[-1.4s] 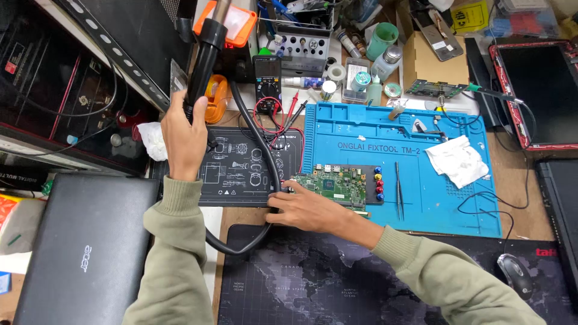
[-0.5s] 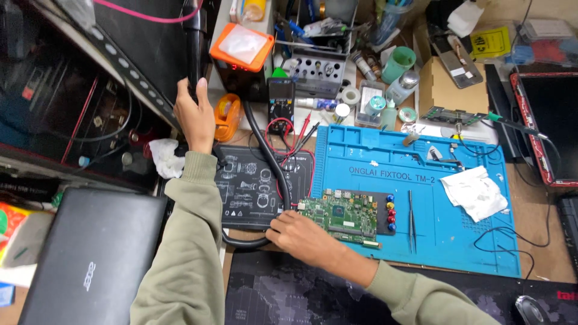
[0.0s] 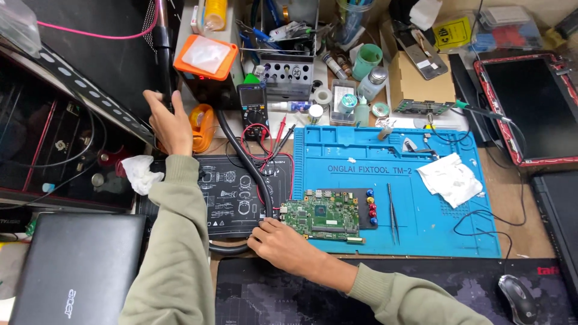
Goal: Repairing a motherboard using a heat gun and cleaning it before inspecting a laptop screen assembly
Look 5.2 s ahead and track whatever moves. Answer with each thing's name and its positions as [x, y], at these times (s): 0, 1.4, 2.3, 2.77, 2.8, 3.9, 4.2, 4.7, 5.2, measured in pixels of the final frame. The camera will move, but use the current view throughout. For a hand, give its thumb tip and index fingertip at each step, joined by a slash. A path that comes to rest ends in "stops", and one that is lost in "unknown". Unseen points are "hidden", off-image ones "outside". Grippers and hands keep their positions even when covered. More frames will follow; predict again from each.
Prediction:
metal tweezers: [393, 213] [393, 213] [393, 213] [395, 214] [397, 213] [375, 175] [350, 165] [338, 83] [316, 75]
left hand: [174, 92]/[164, 102] [281, 171]/[279, 155] [289, 173]/[290, 164] [290, 170]/[295, 163] [290, 171]/[295, 164] [286, 171]/[290, 163] stops
right hand: [257, 243]/[257, 242] [285, 264]/[274, 240] [393, 221]/[399, 206] [394, 220]/[397, 209] [395, 220]/[397, 210] [374, 180]/[372, 175] [348, 168]/[351, 161] [326, 85]/[330, 78] [311, 79]/[312, 73]

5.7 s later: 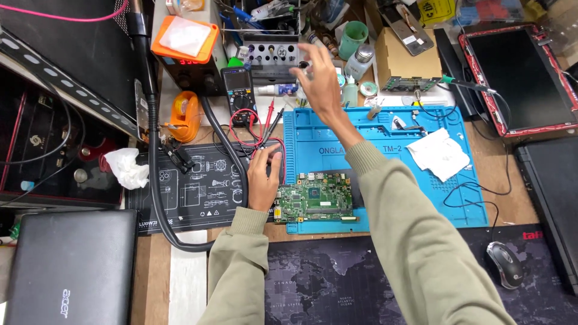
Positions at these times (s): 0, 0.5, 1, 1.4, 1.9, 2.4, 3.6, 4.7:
white tissue sheet: [439, 154] [439, 154] [439, 154] [436, 151] [437, 151] [440, 153] [366, 163] [374, 177]
left hand: [278, 155]/[280, 147] [283, 154]/[284, 147] [286, 151]/[286, 144] [313, 133]/[316, 126] [361, 154]/[366, 144] [381, 171]/[388, 161] [358, 160]/[352, 152] [361, 163]/[361, 157]
right hand: [290, 67]/[299, 45] [370, 141]/[369, 138] [427, 155]/[433, 144] [436, 174]/[439, 157] [436, 175]/[435, 157] [446, 163]/[448, 141] [381, 172]/[380, 153] [401, 181]/[373, 173]

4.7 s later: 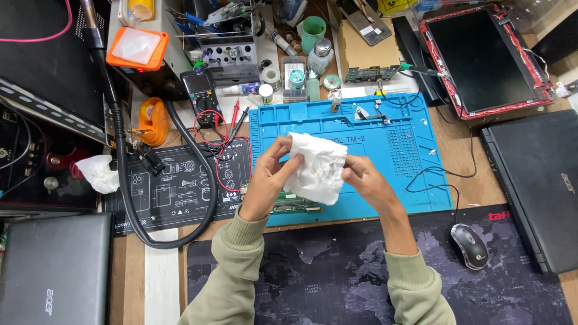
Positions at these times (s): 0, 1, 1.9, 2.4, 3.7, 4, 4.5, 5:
white tissue sheet: [316, 168] [321, 164] [323, 165] [312, 161] [320, 167] [312, 173] [341, 150] [358, 158]
left hand: [301, 155]/[301, 149] [302, 164]/[305, 164] [314, 163]/[313, 159] [301, 158]/[290, 146] [297, 161]/[302, 154] [295, 167]/[297, 150] [280, 164]/[273, 147] [273, 186]/[259, 160]
right hand: [339, 170]/[320, 165] [329, 164]/[324, 156] [331, 151]/[327, 157] [316, 164]/[317, 155] [336, 171]/[319, 164] [348, 169]/[318, 144] [343, 158]/[339, 144] [362, 173]/[354, 158]

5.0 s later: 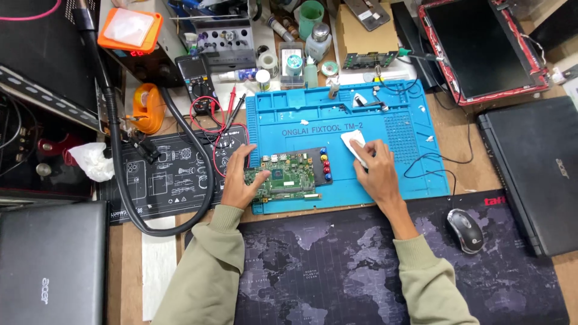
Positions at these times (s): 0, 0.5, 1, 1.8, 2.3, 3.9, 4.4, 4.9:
white tissue sheet: [355, 145] [357, 148] [313, 171] [314, 171] [314, 170] [315, 177] stops
left hand: [271, 172]/[256, 147] [287, 194]/[264, 146] [287, 199]/[266, 148] [286, 205]/[273, 156] [285, 203]/[276, 158] [285, 201]/[271, 155] stops
right hand: [359, 160]/[351, 145] [359, 152]/[357, 138] [311, 187]/[308, 171] [309, 185]/[308, 175] [310, 184]/[308, 172] [506, 307]/[514, 283] unknown

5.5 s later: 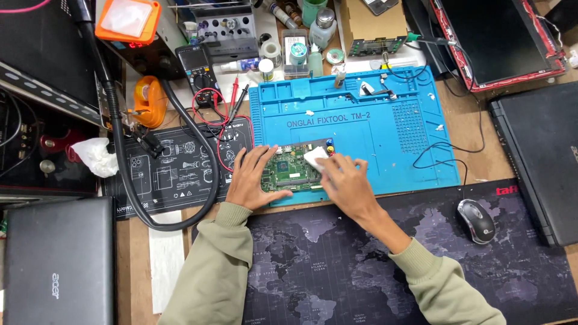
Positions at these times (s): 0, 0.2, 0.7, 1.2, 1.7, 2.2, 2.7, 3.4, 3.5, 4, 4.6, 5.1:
white tissue sheet: [317, 159] [347, 144] [316, 152] [315, 154] [315, 157] [315, 157] [320, 151] [322, 154] [327, 148] [315, 157] [315, 156] [341, 146]
right hand: [325, 173]/[319, 163] [353, 153]/[347, 140] [323, 173]/[316, 158] [323, 171]/[317, 159] [324, 178]/[315, 163] [326, 178]/[316, 164] [331, 171]/[320, 156] [340, 167]/[325, 153] [344, 161]/[332, 146] [326, 179]/[317, 164] [330, 183]/[315, 168] [350, 160]/[343, 142]

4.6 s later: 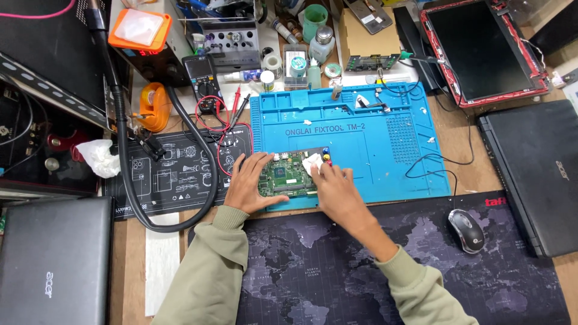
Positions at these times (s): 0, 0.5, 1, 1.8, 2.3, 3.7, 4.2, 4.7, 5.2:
white tissue sheet: [312, 163] [337, 153] [311, 163] [308, 158] [303, 162] [323, 147] [312, 156] [333, 144] [311, 157]
right hand: [326, 190]/[312, 175] [345, 167]/[339, 150] [320, 185]/[311, 168] [321, 179]/[308, 164] [313, 183]/[303, 168] [332, 167]/[323, 149] [324, 175]/[314, 161] [345, 157]/[336, 143] [320, 179]/[309, 164]

